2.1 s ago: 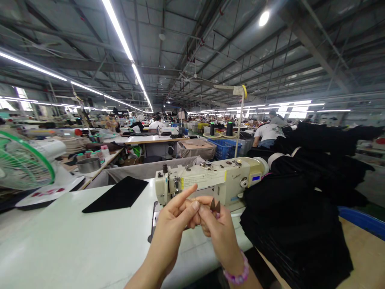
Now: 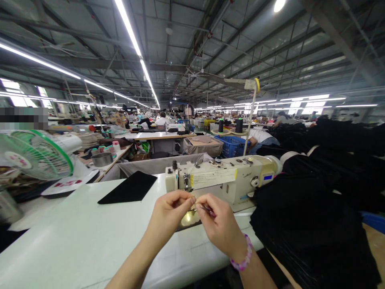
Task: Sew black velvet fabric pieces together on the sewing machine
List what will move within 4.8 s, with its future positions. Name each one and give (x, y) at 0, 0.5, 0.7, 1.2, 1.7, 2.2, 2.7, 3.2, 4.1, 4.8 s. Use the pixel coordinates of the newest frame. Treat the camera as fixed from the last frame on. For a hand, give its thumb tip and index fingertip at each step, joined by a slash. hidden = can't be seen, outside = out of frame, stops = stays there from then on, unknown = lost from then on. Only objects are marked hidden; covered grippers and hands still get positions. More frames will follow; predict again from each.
pink thread snips: (206, 210) (217, 197) (215, 197) (217, 197) (215, 196) (231, 195) (224, 202) (229, 199) (241, 213) (215, 155)
dark sewing thread: (196, 202) (197, 202) (197, 203) (199, 201) (197, 198) (205, 193) (198, 199) (204, 200) (202, 206) (207, 219)
left hand: (197, 199)/(194, 204) (198, 199)/(196, 207) (201, 201)/(196, 209) (200, 202)/(201, 206) (198, 195)/(196, 204) (193, 194)/(191, 198) (188, 195)/(188, 201) (193, 202)/(198, 198) (172, 203)/(175, 198) (197, 230)/(206, 225)
right hand: (199, 209)/(197, 212) (199, 201)/(205, 206) (199, 202)/(205, 207) (201, 199)/(206, 206) (200, 198)/(205, 204) (219, 192)/(221, 199) (208, 206)/(207, 210) (213, 201)/(213, 203) (220, 209)/(217, 215) (206, 157)/(207, 162)

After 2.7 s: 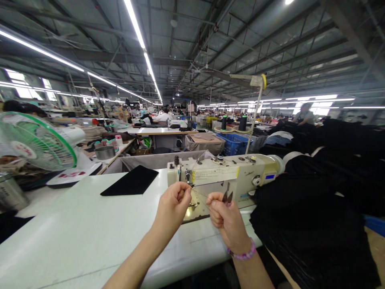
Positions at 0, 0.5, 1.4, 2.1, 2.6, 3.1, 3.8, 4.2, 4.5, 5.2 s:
pink thread snips: (227, 199) (231, 197) (244, 211) (218, 152) (216, 124) (215, 103) (229, 64) (221, 89) (221, 125) hidden
dark sewing thread: (200, 195) (206, 196) (205, 202) (208, 216) (213, 220) (210, 144) (212, 103) (211, 117) (200, 127) (189, 170)
left hand: (190, 191)/(190, 197) (195, 198)/(200, 194) (174, 198)/(177, 193) (198, 225)/(208, 221) (202, 224)/(212, 218) (204, 181)/(210, 182) (207, 142)/(209, 135) (206, 132)/(208, 136) (197, 133)/(196, 132) (183, 175)/(186, 169)
right hand: (210, 202)/(209, 207) (215, 198)/(215, 200) (222, 206)/(219, 212) (209, 154)/(210, 159) (199, 142)/(201, 142) (208, 105)/(206, 110) (223, 65)/(220, 70) (215, 93)/(217, 99) (212, 128)/(217, 124) (195, 175)/(189, 171)

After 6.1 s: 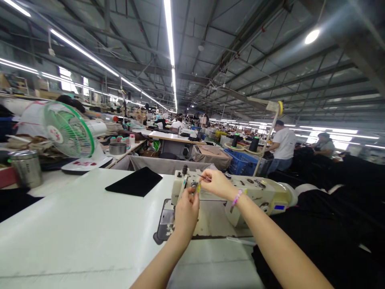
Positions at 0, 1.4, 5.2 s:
dark sewing thread: (198, 181) (197, 192) hidden
right hand: (203, 184)/(201, 184) (199, 190)/(199, 190) (319, 248)/(316, 252)

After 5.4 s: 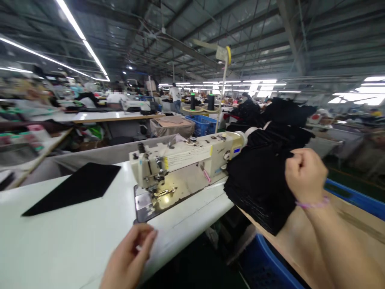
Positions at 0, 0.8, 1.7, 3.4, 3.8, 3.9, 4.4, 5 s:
black velvet fabric piece: (265, 173) (170, 263) outside outside outside outside (105, 263) (124, 274)
left hand: (163, 236)/(161, 230) (163, 247)/(135, 187) outside/(100, 226) unknown
right hand: (288, 158)/(281, 161) (155, 176)/(163, 170) (142, 208)/(153, 200) outside (151, 265)/(157, 271) (142, 238)/(147, 245) (137, 221)/(139, 221) (167, 212)/(169, 208)

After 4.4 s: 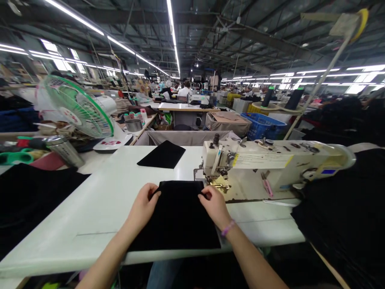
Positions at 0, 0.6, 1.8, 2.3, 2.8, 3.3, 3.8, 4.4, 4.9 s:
black velvet fabric piece: (179, 215) (198, 235) (203, 237) (209, 233) (183, 228) (189, 229) (191, 220) (188, 208) (188, 200)
left hand: (160, 192)/(158, 195) (165, 202)/(168, 201) (168, 202)/(158, 203) (168, 207)/(157, 199) unknown
right hand: (201, 196)/(202, 196) (233, 203)/(231, 200) (240, 202)/(240, 198) (241, 199)/(240, 198) (224, 238)/(227, 230) (226, 251)/(216, 248) (226, 240)/(219, 241) (228, 242)/(218, 240) (223, 230)/(215, 229)

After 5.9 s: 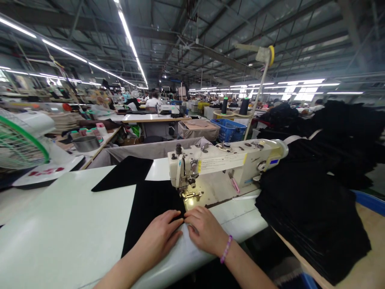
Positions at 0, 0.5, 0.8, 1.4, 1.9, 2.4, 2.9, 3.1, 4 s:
black velvet fabric piece: (153, 210) (153, 207) (153, 206) (155, 197) (155, 187) (150, 189) (146, 191) (147, 188) (119, 208)
left hand: (178, 231)/(184, 224) (177, 233)/(184, 222) (179, 231)/(185, 222) (180, 216)/(183, 211) (179, 204)/(182, 201) (177, 204)/(181, 198) (175, 204)/(178, 193) (176, 204)/(178, 192) (168, 207)/(172, 209)
right hand: (189, 227)/(183, 226) (190, 227)/(183, 225) (189, 223)/(182, 223) (188, 212)/(183, 210) (188, 207)/(183, 206) (189, 213)/(183, 208) (189, 214)/(182, 210) (188, 213)/(182, 209) (193, 192)/(193, 192)

